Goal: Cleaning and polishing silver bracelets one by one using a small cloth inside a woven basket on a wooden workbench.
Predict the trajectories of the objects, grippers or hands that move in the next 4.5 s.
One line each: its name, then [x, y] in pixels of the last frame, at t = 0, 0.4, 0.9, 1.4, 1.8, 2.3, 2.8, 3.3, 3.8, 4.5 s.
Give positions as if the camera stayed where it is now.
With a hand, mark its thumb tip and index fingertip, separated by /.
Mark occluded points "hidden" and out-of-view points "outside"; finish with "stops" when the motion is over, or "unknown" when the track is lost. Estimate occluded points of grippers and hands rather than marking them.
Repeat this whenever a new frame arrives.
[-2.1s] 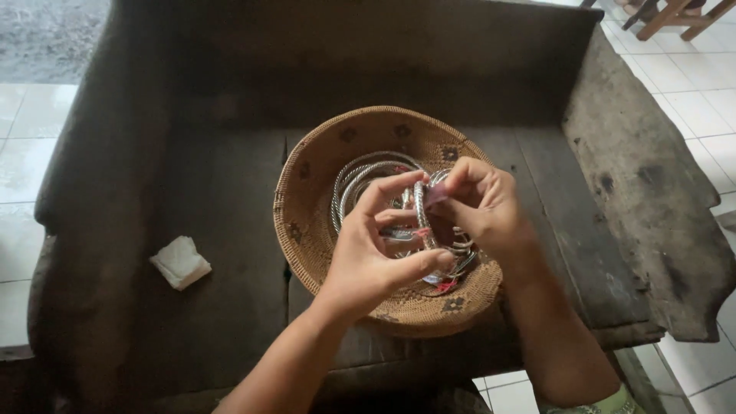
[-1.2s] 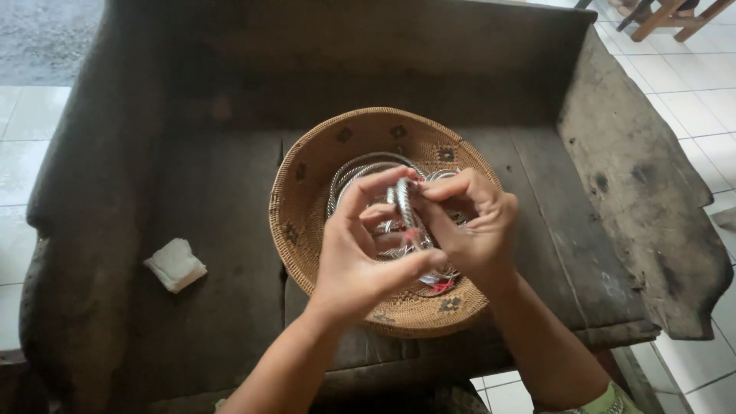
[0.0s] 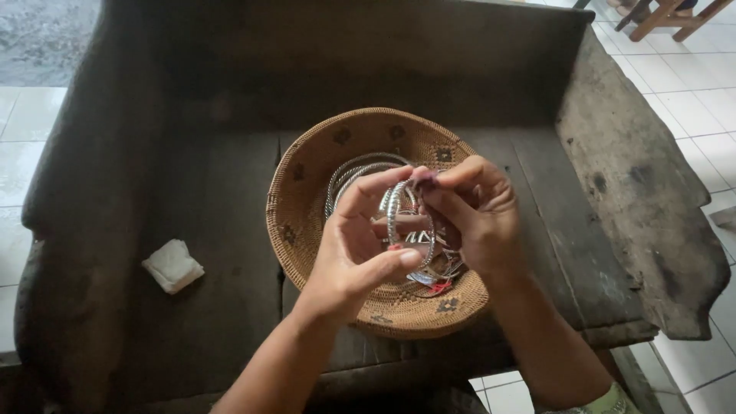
small purple polishing cloth: [429, 191] [422, 190] [422, 192] [415, 193] [416, 193] [441, 204] [428, 186] [402, 239] [401, 218] [424, 192]
twisted silver bracelet: [411, 221] [411, 221] [403, 212] [406, 216] [408, 217] [421, 230] [421, 225] [405, 209] [406, 197] [410, 221]
left hand: [419, 254]/[411, 175] [429, 259]/[411, 175] [423, 246]/[405, 170] [434, 253]/[406, 178] [431, 257]/[408, 179] [430, 256]/[430, 187] [443, 267]/[417, 170] [421, 256]/[399, 161] [425, 246]/[412, 154] [423, 270]/[410, 169]
right hand: [430, 191]/[442, 187] [421, 195]/[434, 190] [427, 206]/[432, 197] [411, 205]/[421, 205] [410, 200]/[427, 202] [444, 204]/[453, 196] [437, 192]/[427, 185] [419, 248]/[412, 223] [420, 226]/[413, 212] [431, 197]/[415, 186]

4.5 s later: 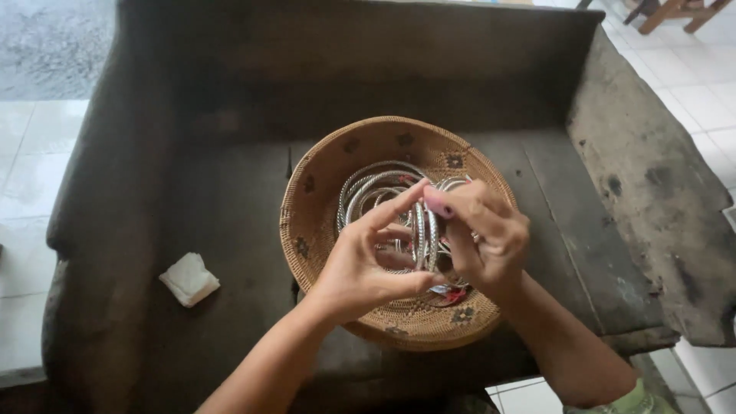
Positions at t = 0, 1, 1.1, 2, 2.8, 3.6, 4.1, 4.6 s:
small purple polishing cloth: [438, 204] [423, 265] [431, 267] [409, 226] [408, 235] [403, 228] [403, 244] [403, 246]
twisted silver bracelet: [424, 233] [412, 228] [416, 231] [403, 215] [397, 216] [380, 213] [386, 217] [386, 222]
left hand: [440, 284]/[423, 180] [428, 269]/[417, 182] [426, 275]/[428, 187] [412, 251]/[401, 173] [412, 241]/[394, 171] [377, 199]/[372, 164] [405, 218]/[388, 178] [401, 219]/[385, 192]
right hand: [446, 208]/[429, 198] [429, 252]/[415, 236] [432, 250]/[418, 238] [419, 233]/[436, 224] [418, 229]/[429, 225] [416, 232]/[417, 220] [401, 237]/[405, 221] [405, 235]/[407, 228]

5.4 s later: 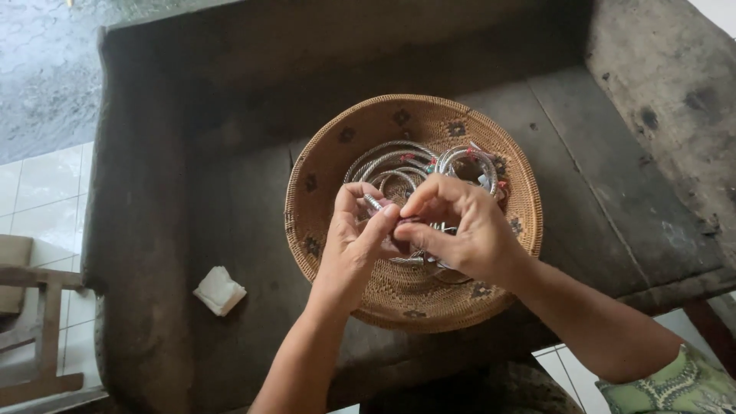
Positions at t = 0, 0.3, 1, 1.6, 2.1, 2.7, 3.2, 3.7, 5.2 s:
small purple polishing cloth: [403, 233] [401, 242] [405, 224] [413, 174] [399, 215] [414, 184] [409, 216] [399, 213] [418, 217]
twisted silver bracelet: [383, 215] [386, 217] [396, 210] [395, 206] [401, 207] [408, 207] [411, 213] [412, 201] [414, 204]
left hand: [392, 206]/[382, 195] [394, 210]/[396, 203] [432, 246]/[391, 164] [429, 237]/[383, 158] [420, 239]/[387, 162] [425, 244]/[388, 161] [422, 250]/[402, 174] [417, 246]/[391, 174] [414, 227]/[413, 174]
right hand: [400, 235]/[401, 220] [405, 229]/[401, 228] [407, 216]/[402, 202] [437, 170]/[433, 169] [408, 214]/[419, 206] [433, 180]/[435, 172] [424, 206]/[432, 203] [409, 229]/[427, 214] [434, 194]/[443, 199]

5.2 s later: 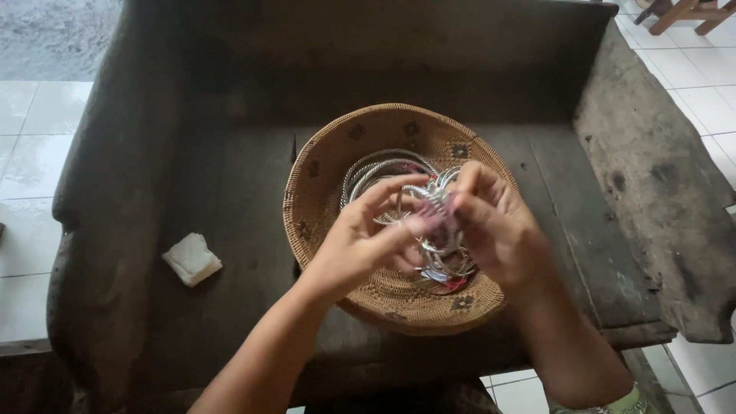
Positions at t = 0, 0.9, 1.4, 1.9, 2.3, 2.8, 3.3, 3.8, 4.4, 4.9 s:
small purple polishing cloth: [436, 219] [446, 173] [458, 189] [495, 136] [475, 174] [478, 168] [486, 165] [489, 147] [462, 173] [452, 153]
twisted silver bracelet: [421, 210] [426, 197] [428, 199] [472, 184] [466, 209] [466, 209] [466, 209] [466, 209] [466, 209] hidden
twisted silver bracelet: hidden hidden hidden hidden [403, 198] [399, 201] [404, 182] [436, 185] [460, 184] [438, 193]
left hand: [430, 227]/[431, 180] [418, 222]/[426, 241] [418, 222]/[422, 238] [406, 207]/[426, 168] [362, 184]/[367, 162] [380, 232]/[384, 220] [381, 170]/[377, 165] [412, 173]/[413, 161] [446, 206]/[455, 195] [419, 199]/[434, 210]
right hand: [457, 199]/[463, 206] [446, 192]/[438, 181] [442, 209]/[428, 199] [483, 155]/[487, 143] [485, 185]/[473, 177] [478, 174]/[469, 161] [483, 166]/[481, 155] [500, 152]/[503, 142] [464, 166]/[466, 158] [459, 180]/[444, 150]

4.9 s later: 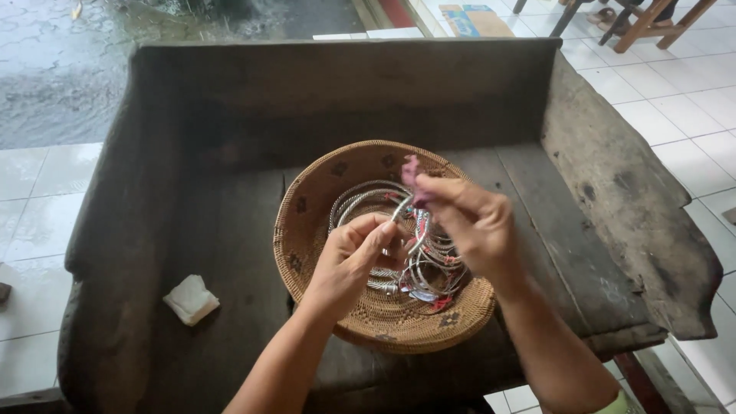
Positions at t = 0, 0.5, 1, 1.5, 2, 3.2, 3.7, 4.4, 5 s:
small purple polishing cloth: [415, 182] [388, 200] [391, 197] [408, 189] [416, 181] [408, 189] [412, 189] [412, 202] [412, 203]
left hand: [393, 225]/[409, 234] [398, 232]/[408, 247] [395, 233]/[404, 247] [395, 234]/[404, 252] [401, 240]/[407, 256] [397, 240]/[411, 258] [399, 243]/[412, 262] [409, 249]/[408, 258] [404, 250]/[412, 259]
right hand: [424, 205]/[408, 180] [398, 227]/[376, 211] [414, 220]/[380, 200] [390, 232]/[375, 205] [424, 197]/[393, 181] [425, 206]/[394, 175] [420, 207]/[396, 178] [433, 207]/[393, 194] [431, 201]/[398, 195]

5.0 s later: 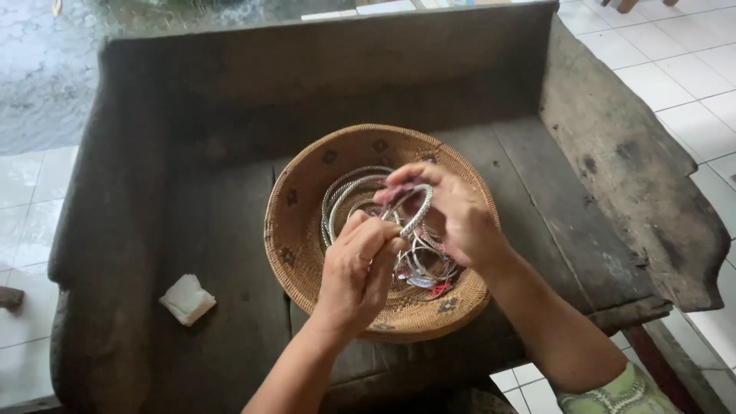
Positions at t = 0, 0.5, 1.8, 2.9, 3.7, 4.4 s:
twisted silver bracelet: [408, 209] hidden [388, 209] hidden [397, 211] [398, 211]
left hand: [396, 239]/[406, 248] [392, 234]/[402, 243] [384, 225]/[394, 246] [384, 231]/[394, 252] [386, 233]/[401, 253] [389, 240]/[400, 263]
right hand: [423, 187]/[388, 182] [400, 233]/[369, 211] [412, 193]/[382, 171] [385, 227]/[362, 199] [419, 199]/[394, 167] [419, 193]/[391, 165]

